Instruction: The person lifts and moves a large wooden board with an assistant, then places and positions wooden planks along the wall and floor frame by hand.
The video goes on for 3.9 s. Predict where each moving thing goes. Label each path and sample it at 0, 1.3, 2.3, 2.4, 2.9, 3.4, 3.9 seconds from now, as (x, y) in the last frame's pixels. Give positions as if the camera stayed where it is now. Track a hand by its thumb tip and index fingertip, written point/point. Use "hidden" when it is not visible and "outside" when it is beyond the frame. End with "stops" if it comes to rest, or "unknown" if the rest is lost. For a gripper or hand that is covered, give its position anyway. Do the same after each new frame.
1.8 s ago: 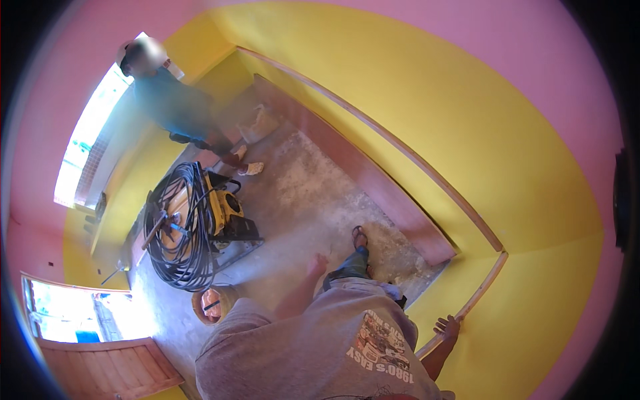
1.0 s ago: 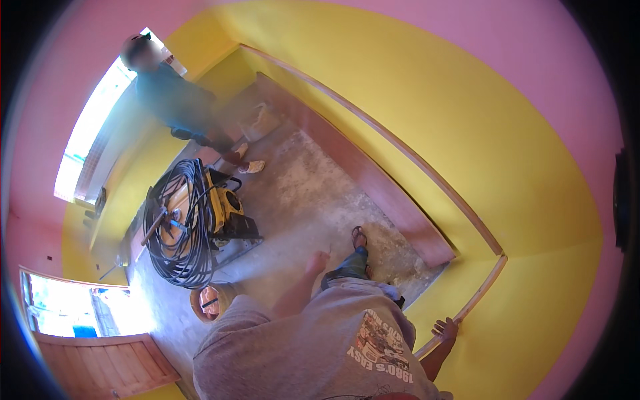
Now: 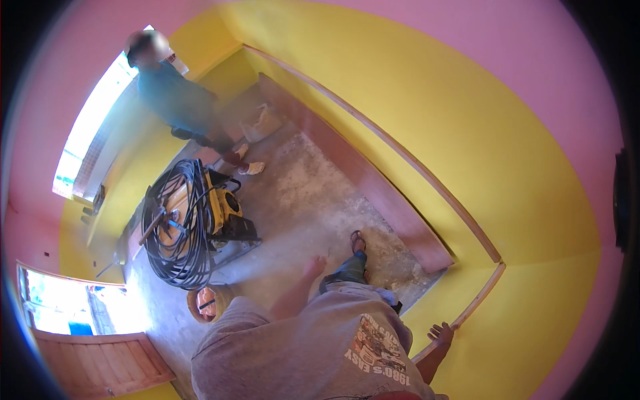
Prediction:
left hand: (325, 257)/(324, 260) (327, 262)/(324, 265) (327, 265)/(323, 266) (328, 265)/(324, 266) (335, 267)/(332, 267) (333, 268)/(330, 269) (329, 260)/(327, 261)
right hand: (457, 322)/(444, 321) (442, 319)/(451, 324) (443, 316)/(440, 317) (443, 318)/(441, 318) stops

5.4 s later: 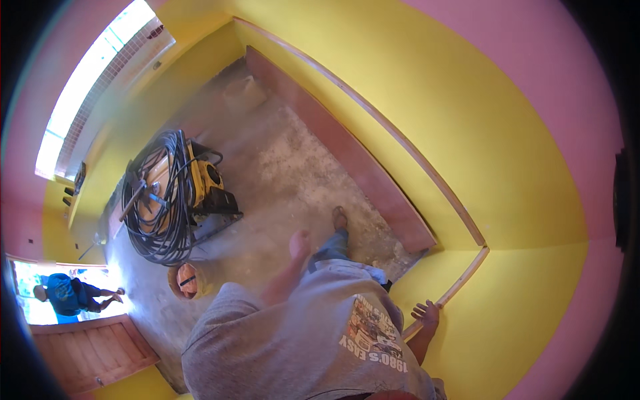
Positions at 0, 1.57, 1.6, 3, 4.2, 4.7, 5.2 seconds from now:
left hand: (310, 234)/(307, 232) (191, 230)/(186, 240) (184, 238)/(182, 248) (262, 301)/(267, 305) (265, 291)/(270, 290) (254, 305)/(259, 303) (256, 301)/(261, 298)
right hand: (429, 299)/(427, 300) (165, 243)/(162, 257) unknown

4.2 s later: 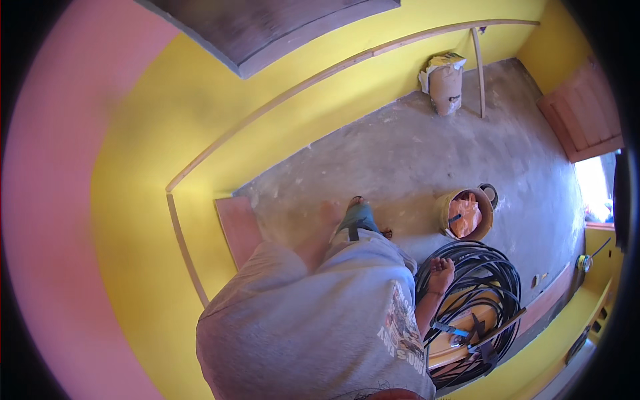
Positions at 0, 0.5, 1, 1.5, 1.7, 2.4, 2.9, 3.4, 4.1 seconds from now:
left hand: (342, 204)/(339, 203) (355, 191)/(352, 191) (351, 195)/(348, 196) (355, 194)/(353, 192) (359, 197)/(356, 195) (366, 193)/(361, 202) (368, 197)/(364, 200) (358, 195)/(355, 195) (363, 194)/(362, 193)
right hand: (449, 262)/(448, 259) (447, 278)/(447, 276) (442, 270)/(439, 271) (437, 269)/(435, 270) (431, 273)/(428, 272) (404, 291)/(403, 290) (409, 291)/(407, 291) stops

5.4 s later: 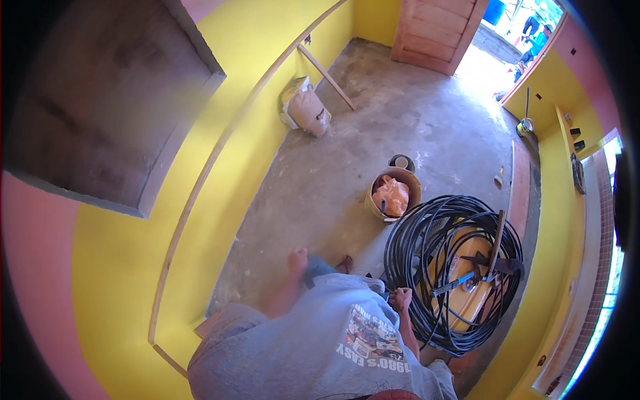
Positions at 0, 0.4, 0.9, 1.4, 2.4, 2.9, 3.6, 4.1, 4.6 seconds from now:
left hand: (307, 248)/(306, 249) (310, 245)/(306, 251) (310, 243)/(308, 247) (306, 244)/(303, 248) (297, 251)/(296, 253) (308, 214)/(306, 217) (337, 183)/(333, 188) (367, 219)/(362, 220) (322, 216)/(323, 214)
right hand: (402, 287)/(399, 290) (392, 293)/(394, 292) (394, 290)/(393, 290) (388, 290)/(389, 289) (382, 288)/(383, 287) (385, 289)/(386, 288) (284, 295)/(284, 295) (264, 283)/(265, 285) (250, 298)/(251, 299)

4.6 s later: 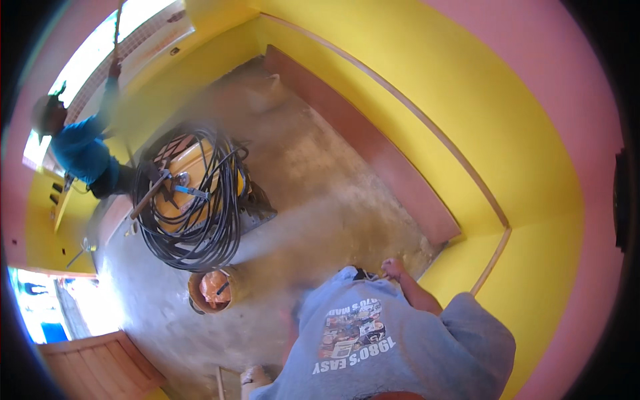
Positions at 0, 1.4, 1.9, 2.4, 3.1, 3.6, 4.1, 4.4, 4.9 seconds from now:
long reddish-brown wooden board: (367, 142) (367, 142) (353, 122) (342, 122) (343, 122) (343, 121) (348, 122) (350, 122) (346, 118)
left hand: (286, 310)/(285, 311) (325, 159)/(327, 162) (351, 152)/(349, 154) (332, 137)/(329, 133) (336, 145)/(332, 144) (328, 148)/(323, 147) (319, 151)/(314, 150) (341, 137)/(336, 135) (361, 145)/(357, 138)
right hand: (382, 264)/(383, 262) (404, 180)/(412, 179) (381, 148)/(387, 137) (376, 148)/(380, 145) (366, 152)/(369, 149) (367, 156)/(369, 153) (367, 156)/(370, 153) (366, 155)/(369, 152) (355, 134)/(360, 123)

